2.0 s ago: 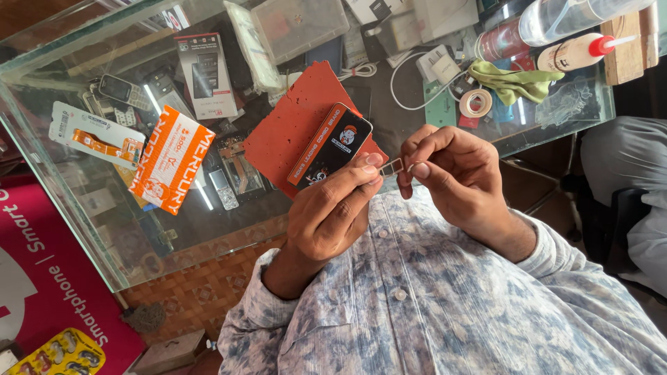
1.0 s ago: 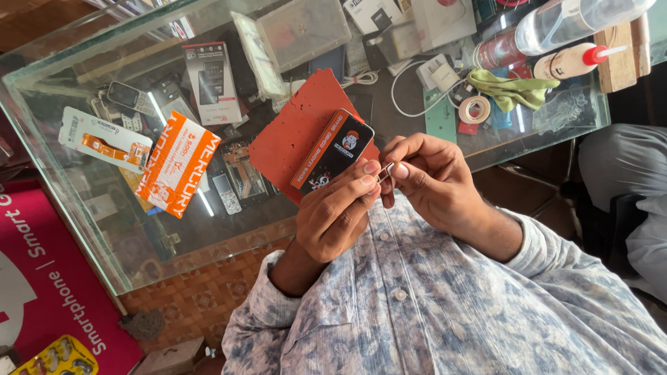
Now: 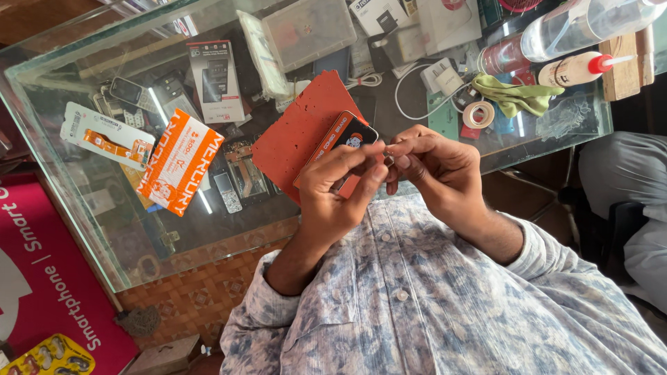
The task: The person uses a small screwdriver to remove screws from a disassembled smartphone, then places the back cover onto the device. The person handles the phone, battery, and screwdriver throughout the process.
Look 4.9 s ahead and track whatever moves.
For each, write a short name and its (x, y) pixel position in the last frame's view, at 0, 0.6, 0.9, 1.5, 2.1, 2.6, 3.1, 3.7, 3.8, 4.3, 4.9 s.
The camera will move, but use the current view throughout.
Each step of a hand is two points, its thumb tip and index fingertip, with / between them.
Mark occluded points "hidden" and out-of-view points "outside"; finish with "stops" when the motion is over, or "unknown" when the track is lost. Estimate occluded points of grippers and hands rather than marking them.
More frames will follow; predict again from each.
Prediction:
black smartphone with orange-striped screen protector: (342, 144) (342, 144) (342, 144) (342, 144) (342, 144) (342, 144) (342, 144) (342, 144) (342, 144) (340, 155) (352, 156)
small metal SIM tray: (387, 159) (389, 180) (392, 199) (398, 209) (398, 215) (397, 217) (396, 216) (390, 192) hidden hidden hidden
tiny white SIM card: (408, 166) (421, 168) (420, 202) (404, 213) (416, 222) (409, 223) (406, 216) hidden hidden hidden hidden
left hand: (379, 169)/(379, 146) (375, 191)/(377, 176) (377, 204)/(379, 196) (383, 215)/(385, 200) (377, 216)/(382, 202) (376, 216)/(382, 203) (377, 214)/(383, 202) (381, 203)/(377, 189) (359, 184)/(356, 176) (315, 153)/(309, 148) (321, 156)/(318, 151)
right hand: (401, 160)/(392, 153) (428, 174)/(427, 169) (426, 203)/(423, 197) (410, 215)/(422, 189) (423, 224)/(430, 194) (419, 225)/(427, 196) (415, 218)/(418, 193) (393, 193)/(392, 187) (379, 181)/(370, 170) (350, 166)/(369, 123) (367, 145)/(370, 132)

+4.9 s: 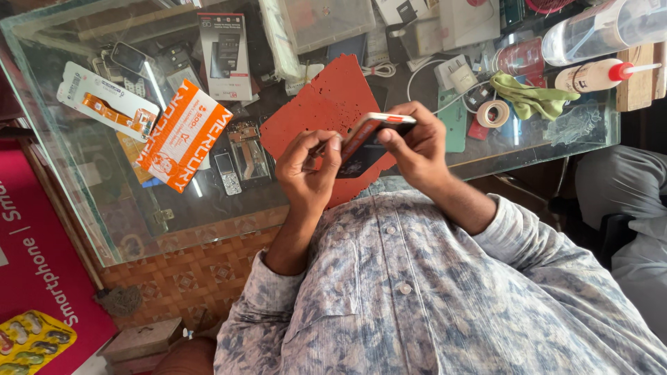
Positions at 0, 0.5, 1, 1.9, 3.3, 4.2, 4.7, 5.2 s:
black smartphone with orange-striped screen protector: (367, 144) (397, 158) (401, 150) (397, 154) (315, 139) stops
green cleaning cloth: (532, 99) (532, 99) (532, 99) (532, 99) (441, 150) (410, 117) stops
white squeeze bottle with red cap: (592, 77) (592, 77) (592, 77) (592, 77) (592, 77) (511, 157) (501, 159) (506, 164)
left hand: (335, 141)/(333, 135) (374, 150)/(372, 143) (376, 156)/(370, 132) (366, 146)/(372, 117) (432, 153)/(421, 117) (385, 112)/(395, 105) stops
right hand: (383, 133)/(387, 121) (414, 140)/(418, 117) (404, 143)/(415, 123) (396, 130)/(396, 111) (457, 152)/(454, 150) (485, 166)/(510, 131) (474, 166)/(495, 137) (479, 172)/(505, 144)

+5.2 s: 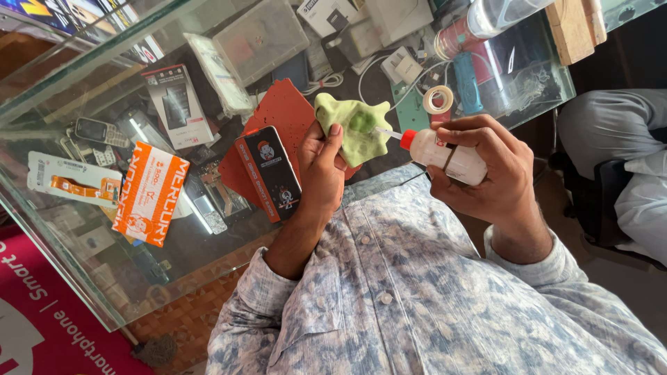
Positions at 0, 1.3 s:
left hand: (336, 127)/(346, 115) (350, 127)/(353, 122)
right hand: (432, 165)/(445, 133) (424, 125)/(431, 103)

